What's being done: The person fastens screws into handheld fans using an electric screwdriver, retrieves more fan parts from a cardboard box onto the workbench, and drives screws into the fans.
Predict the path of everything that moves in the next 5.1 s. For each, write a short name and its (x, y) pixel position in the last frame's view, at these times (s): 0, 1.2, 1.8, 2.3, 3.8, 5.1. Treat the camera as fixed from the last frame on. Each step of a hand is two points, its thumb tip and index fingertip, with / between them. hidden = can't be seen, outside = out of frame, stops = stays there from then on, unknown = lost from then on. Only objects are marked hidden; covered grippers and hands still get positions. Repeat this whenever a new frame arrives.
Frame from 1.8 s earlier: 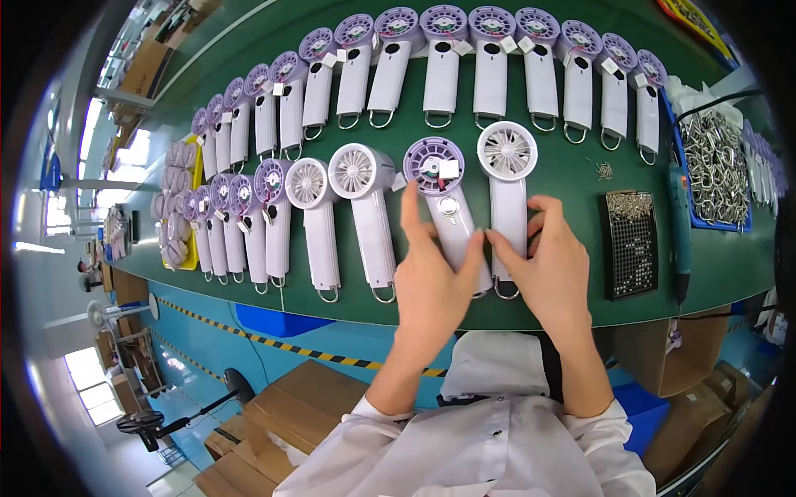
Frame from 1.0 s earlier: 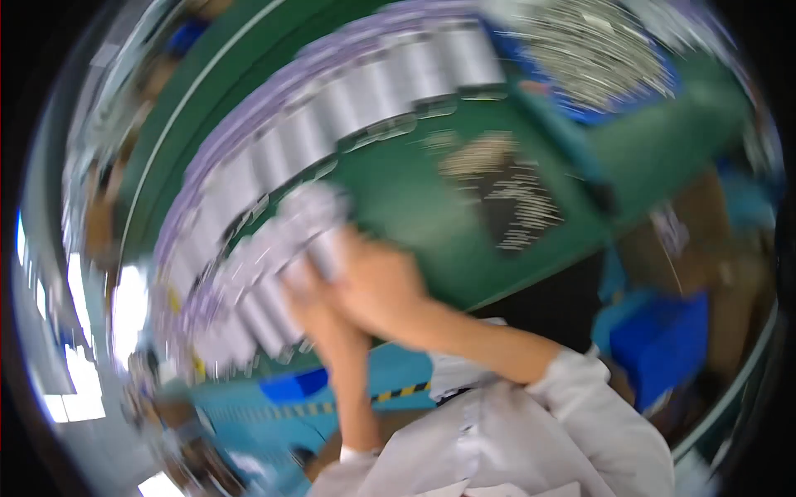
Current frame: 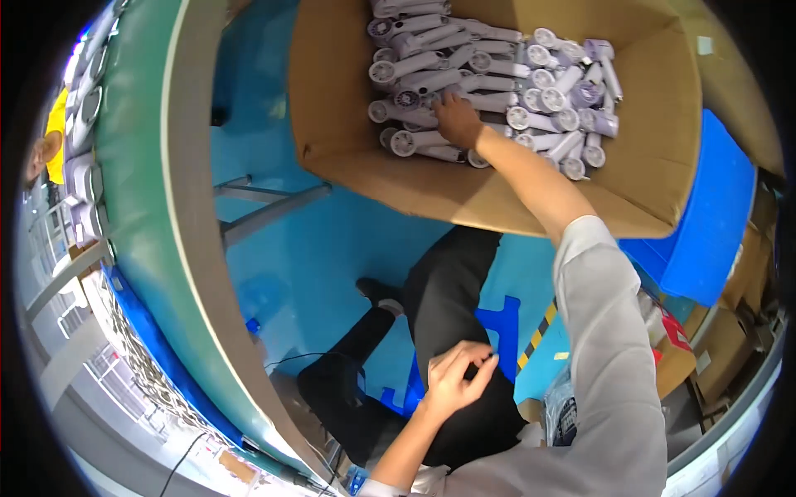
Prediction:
white and purple handheld fan: hidden hidden (507, 149) outside (297, 470) (286, 471)
white and purple handheld fan: hidden hidden (581, 146) outside (288, 474) (280, 485)
left hand: (496, 355)/(491, 350) (481, 349)/(472, 347) (466, 352)/(453, 337) outside (308, 479)/(298, 482) (298, 479)/(281, 482)
right hand: (445, 122)/(442, 103) (418, 87)/(406, 69) (542, 214)/(564, 168) outside (308, 484)/(289, 471) (287, 495)/(293, 486)

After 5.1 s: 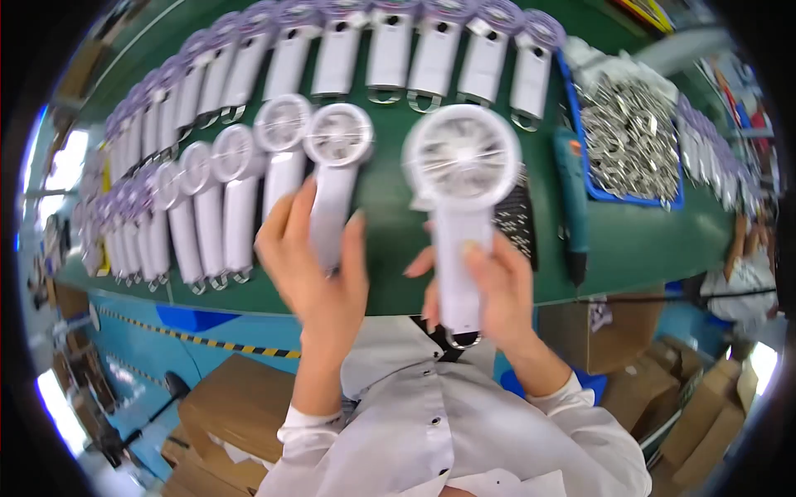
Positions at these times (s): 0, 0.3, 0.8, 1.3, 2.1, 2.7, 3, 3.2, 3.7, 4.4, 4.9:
white and purple handheld fan: (463, 211) (386, 238) (412, 201) (450, 192) (414, 179) (428, 177) (426, 176) (426, 176) (425, 174) (440, 178) (426, 267)
teal electric screwdriver: (573, 201) (573, 201) (615, 197) (673, 231) (652, 200) (617, 288) (567, 296) (563, 296) (543, 294) (599, 337) (625, 227)
left hand: (355, 217)/(321, 174) (414, 265)/(424, 235) (435, 223)/(432, 200) (472, 216)/(468, 206) (436, 199)/(430, 169) (452, 199)/(448, 173) (458, 198)/(451, 193) (457, 198)/(452, 191) (456, 198)/(451, 190) (478, 213)/(459, 192) (409, 300)/(398, 260)
right hand: (472, 244)/(439, 237) (532, 254)/(511, 258) (613, 209)/(619, 196) (703, 216)/(683, 185) (677, 171)/(642, 160) (698, 345)/(680, 251) (642, 353)/(626, 252) (643, 347)/(624, 246) (605, 342)/(588, 256) (671, 399)/(678, 320) (652, 191)/(626, 172)

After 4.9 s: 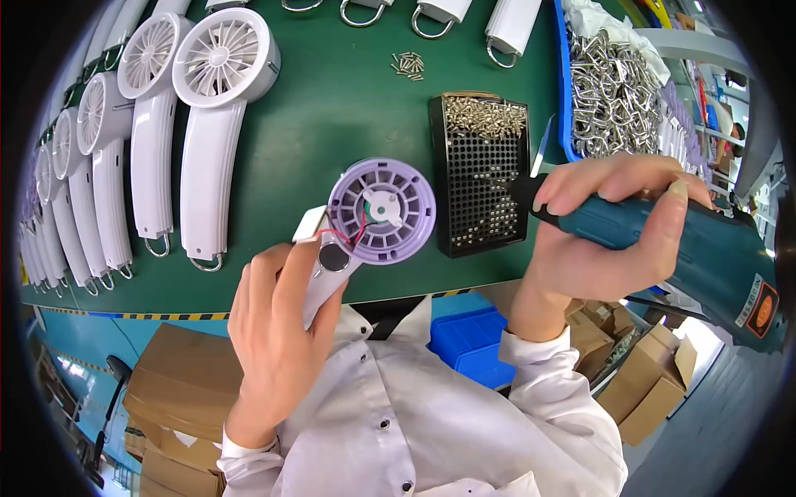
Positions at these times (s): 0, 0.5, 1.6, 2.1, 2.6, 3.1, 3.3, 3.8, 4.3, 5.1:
white and purple handheld fan: (352, 239) (355, 241) (374, 246) (370, 247) (375, 240) (375, 238) (371, 240) (380, 238) (381, 236) (390, 240)
teal electric screwdriver: (653, 242) (654, 241) (629, 313) (608, 292) (630, 319) (623, 322) (621, 325) (612, 399) (569, 421) (613, 411)
left hand: (330, 279)/(312, 234) (319, 291)/(358, 246) (322, 302)/(381, 250) (322, 302)/(379, 248) (325, 296)/(378, 244) (326, 295)/(377, 242) (325, 295)/(376, 243) (324, 295)/(380, 242) (325, 295)/(385, 241) (329, 295)/(390, 243)
right hand: (691, 205)/(664, 168) (692, 197)/(653, 164) (695, 338)/(722, 214) (674, 336)/(701, 169) (667, 330)/(685, 264) (651, 318)/(662, 260) (648, 326)/(667, 271) (687, 479)/(729, 382) (620, 483)/(662, 389) (648, 490)/(704, 414)

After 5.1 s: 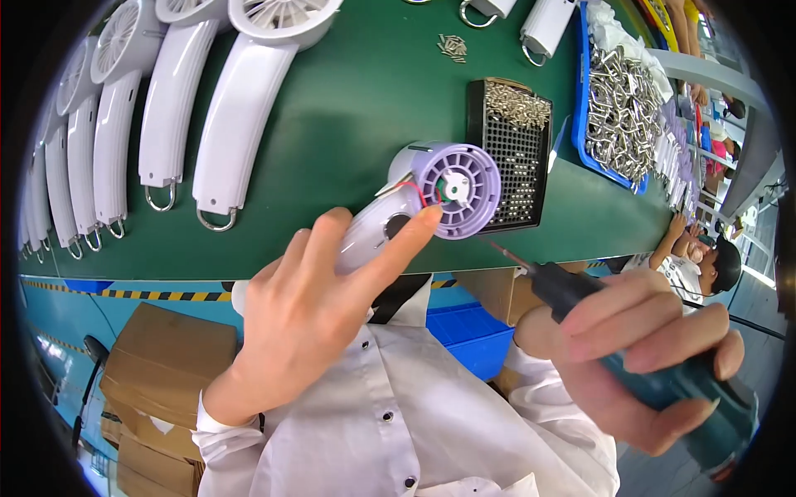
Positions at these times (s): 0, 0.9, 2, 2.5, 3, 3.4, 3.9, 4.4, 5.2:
white and purple handheld fan: (249, 81) (249, 81) (249, 81) (249, 81) (249, 81) (249, 81) (249, 81) (249, 81) (240, 103)
white and purple handheld fan: (417, 211) (402, 209) (408, 209) (414, 209) (413, 212) (420, 211) (393, 178) (375, 70) (375, 70)
teal electric screwdriver: (647, 360) (630, 299) (661, 295) (658, 234) (643, 294) (634, 298) (688, 369) (666, 270) (657, 277)
left hand: (343, 267)/(420, 212) (346, 263)/(401, 217) (356, 273)/(415, 216) (365, 276)/(411, 221) (360, 280)/(427, 219) (369, 284)/(425, 226) (347, 255)/(400, 178) (353, 124)/(327, 31) (262, 158)/(223, 139)
right hand: (682, 433)/(726, 346) (658, 308)/(661, 253) (749, 360)/(768, 252) (747, 241)/(726, 168) (737, 330)/(751, 172) (665, 318)/(674, 198) unknown

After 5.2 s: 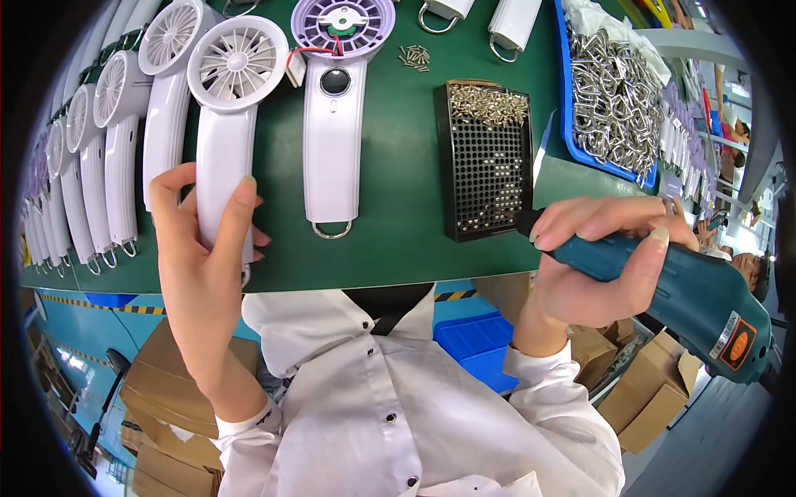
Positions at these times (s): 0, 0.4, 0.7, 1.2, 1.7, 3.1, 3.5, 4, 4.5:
white and purple handheld fan: (228, 134) (257, 150) (280, 146) (293, 142) (297, 137) (244, 213) (244, 210) (292, 250) (302, 256)
teal electric screwdriver: (653, 280) (651, 289) (596, 367) (361, 412) (363, 431) (633, 292) (627, 302) (622, 377) (412, 459)
left hand: (247, 183)/(217, 167) (282, 214)/(271, 164) (300, 216)/(284, 162) (310, 217)/(287, 159) (312, 218)/(290, 161) (241, 264)/(217, 209) (241, 264)/(227, 202) (259, 307)/(279, 258) (275, 314)/(298, 263)
right hand: (666, 242)/(661, 211) (687, 265)/(694, 222) (691, 429)/(717, 325) outside/(205, 379) outside/(369, 477) (662, 276)/(663, 221) (649, 292)/(668, 232) (702, 446)/(736, 356) unknown

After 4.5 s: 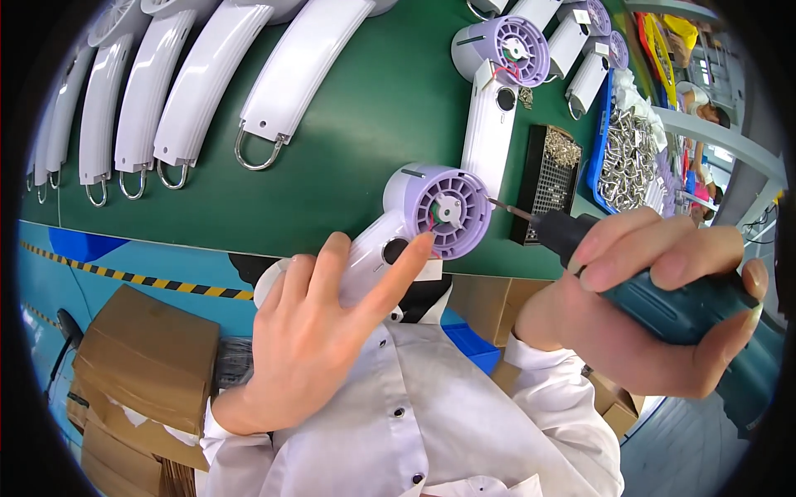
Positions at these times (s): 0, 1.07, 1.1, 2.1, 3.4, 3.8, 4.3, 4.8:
white and purple handheld fan: (398, 234) (395, 228) (394, 229) (379, 233) (407, 233) (407, 237) (406, 230) (376, 234)
teal electric screwdriver: (672, 304) (664, 286) (670, 307) (648, 301) (628, 310) (620, 315) (672, 339) (643, 299)
left hand: (344, 291)/(416, 239) (337, 290)/(413, 235) (333, 292)/(410, 236) (333, 289)/(386, 243) (357, 294)/(422, 240) (363, 295)/(428, 241) (343, 291)/(418, 235) (340, 287)/(390, 236)
right hand: (734, 364)/(765, 263) (694, 328)/(713, 228) (706, 369)/(732, 262) (666, 300)/(679, 266) (697, 332)/(721, 224) (643, 334)/(663, 231) (709, 411)/(739, 331) (664, 300)/(670, 265)

